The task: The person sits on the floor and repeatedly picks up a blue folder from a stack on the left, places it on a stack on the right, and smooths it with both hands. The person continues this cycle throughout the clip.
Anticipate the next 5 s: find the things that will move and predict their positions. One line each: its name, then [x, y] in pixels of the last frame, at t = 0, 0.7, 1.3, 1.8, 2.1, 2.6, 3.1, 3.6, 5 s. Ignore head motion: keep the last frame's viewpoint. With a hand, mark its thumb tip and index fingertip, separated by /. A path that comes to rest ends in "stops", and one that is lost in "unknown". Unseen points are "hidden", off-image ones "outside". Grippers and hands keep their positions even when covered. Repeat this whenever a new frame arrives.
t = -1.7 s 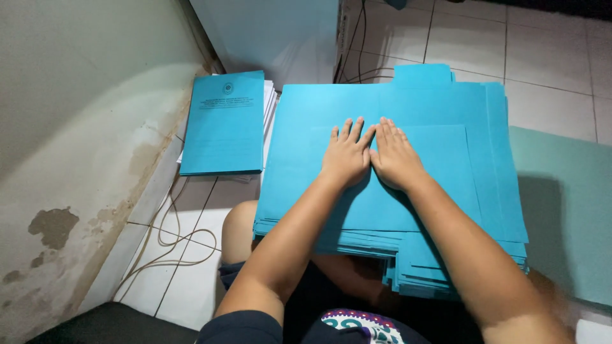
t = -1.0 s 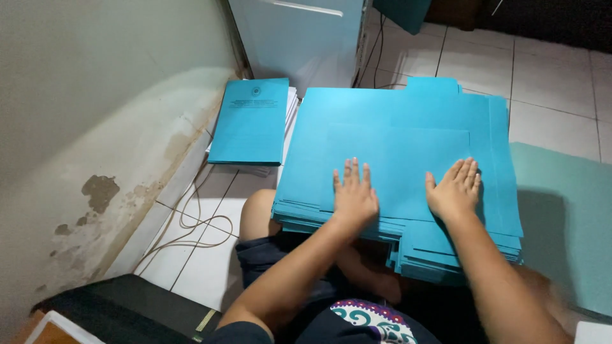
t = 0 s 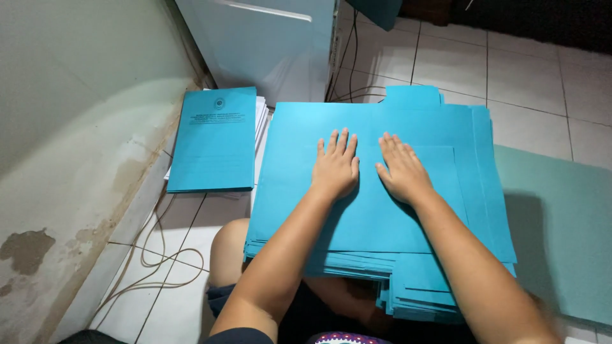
blue paper folder: [381, 198] [375, 173] [384, 202] [380, 192] [380, 187] [395, 203] [408, 132] [284, 93] [220, 131]
left hand: [355, 160]/[353, 138] [370, 209]/[364, 183] [351, 164]/[347, 144] [327, 161]/[317, 148] [349, 196]/[343, 172] [329, 257]/[346, 234] [292, 259]/[301, 244] [256, 202]/[261, 200] [244, 190]/[248, 194]
right hand: [378, 166]/[382, 140] [382, 208]/[403, 185] [381, 176]/[385, 151] [438, 206]/[459, 186] [439, 220]/[463, 205] [489, 214]/[479, 202] [425, 224]/[425, 204] [342, 169]/[338, 162] [375, 202]/[374, 202]

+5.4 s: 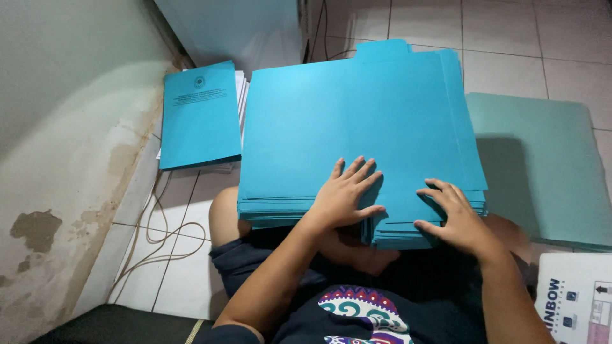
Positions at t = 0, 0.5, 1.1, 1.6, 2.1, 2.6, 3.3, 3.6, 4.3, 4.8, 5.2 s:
blue paper folder: [354, 129] [359, 125] [363, 121] [359, 126] [339, 139] [338, 145] [333, 143] [315, 153] [285, 145] [289, 143] [290, 140]
left hand: [383, 209]/[381, 173] [384, 216]/[380, 165] [381, 189]/[390, 168] [385, 193]/[384, 171] [379, 207]/[389, 183] [385, 219]/[388, 196] [381, 180]/[374, 189] [356, 196]/[349, 193] [371, 223]/[373, 189] [378, 219]/[378, 186] [377, 219]/[378, 185]
right hand: [417, 222]/[416, 192] [429, 183]/[432, 165] [396, 182]/[414, 157] [390, 179]/[409, 155] [459, 184]/[477, 171] [465, 190]/[467, 182] [448, 197]/[464, 181] [434, 200]/[441, 181] [391, 206]/[377, 182] [385, 190]/[387, 158] [385, 145]/[389, 119]

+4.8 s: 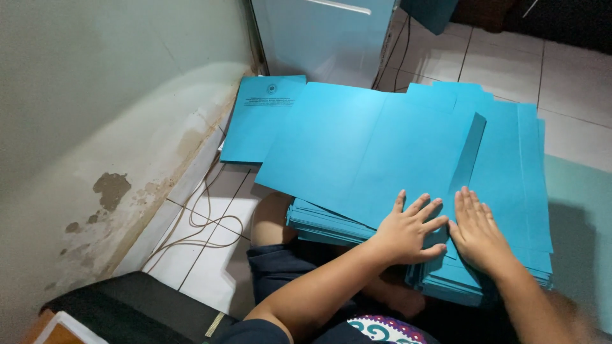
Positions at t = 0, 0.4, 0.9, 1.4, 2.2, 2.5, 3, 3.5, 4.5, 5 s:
blue paper folder: [368, 156] [367, 154] [370, 155] [369, 157] [370, 169] [370, 158] [435, 148] [424, 161] [412, 162] [406, 166]
left hand: [445, 249]/[450, 218] [445, 250]/[451, 217] [447, 247]/[454, 215] [452, 249]/[458, 215] [457, 271]/[458, 226] [455, 253]/[455, 232] [407, 192]/[416, 192] [342, 121]/[344, 128] [386, 141]/[367, 121] [377, 142]/[367, 123]
right hand: [449, 224]/[458, 193] [456, 180]/[466, 156] [454, 193]/[464, 168] [466, 143]/[482, 121] [467, 149]/[481, 128] [473, 161]/[475, 143] [594, 173]/[571, 155] [484, 161]/[518, 143] [436, 150]/[459, 131] [414, 134]/[424, 115]

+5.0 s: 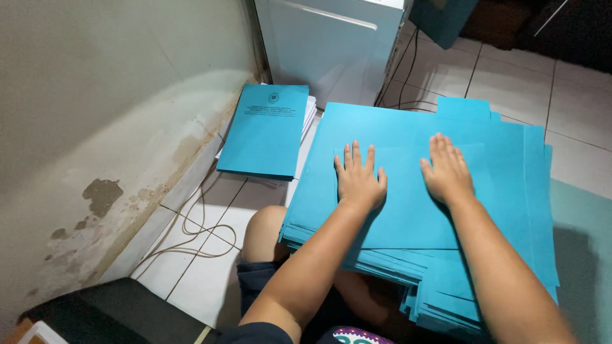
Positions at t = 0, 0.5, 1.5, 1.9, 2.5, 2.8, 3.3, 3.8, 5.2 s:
blue paper folder: [411, 196] [412, 186] [413, 201] [413, 194] [421, 211] [419, 211] [416, 201] [423, 209] [415, 207]
left hand: [382, 170]/[371, 149] [377, 185]/[353, 161] [367, 174]/[348, 153] [366, 199]/[344, 173] [400, 189]/[389, 163] [389, 184]/[380, 161] [376, 201]/[360, 169] [398, 198]/[388, 169] [371, 177]/[354, 158]
right hand: [421, 162]/[432, 141] [472, 197]/[485, 177] [454, 175]/[472, 154] [472, 204]/[489, 183] [400, 197]/[405, 171] [420, 179]/[426, 158] [475, 206]/[490, 180] [400, 197]/[407, 172] [481, 224]/[509, 217]

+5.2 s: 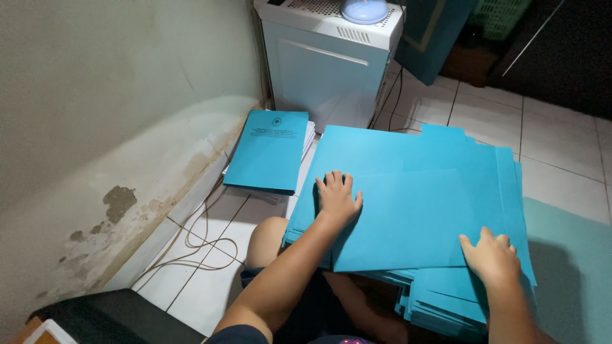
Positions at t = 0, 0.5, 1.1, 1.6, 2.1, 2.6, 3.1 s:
blue paper folder: [402, 220] [396, 224] [420, 171] [372, 120] [270, 156] stops
left hand: [360, 192]/[345, 174] [356, 270]/[366, 248] [336, 216]/[344, 207] [327, 205]/[332, 201] [270, 194]/[270, 200] [264, 189]/[267, 194] [259, 192]/[263, 194]
right hand: [462, 234]/[487, 228] [482, 223]/[472, 223] [449, 224]/[449, 208] [408, 173]/[398, 170] [388, 194]/[395, 204] stops

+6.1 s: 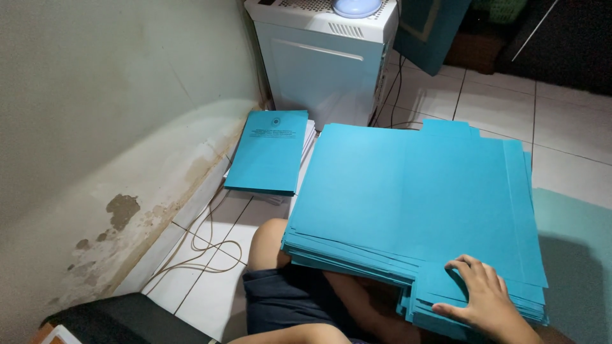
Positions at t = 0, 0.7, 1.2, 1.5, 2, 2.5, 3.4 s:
blue paper folder: [411, 198] [409, 196] [400, 197] [399, 194] [395, 194] [397, 194] [388, 191]
left hand: [417, 322]/[445, 301] [417, 288]/[427, 258] [415, 267]/[414, 265] [409, 251]/[411, 241] [414, 258]/[419, 244] [419, 267]/[416, 241] [390, 256]/[405, 235]
right hand: [431, 306]/[446, 266] [434, 307]/[441, 265] [450, 283]/[447, 274] [445, 258]/[447, 243] [419, 256]/[435, 229] [424, 254]/[444, 229] [527, 276]/[547, 258]

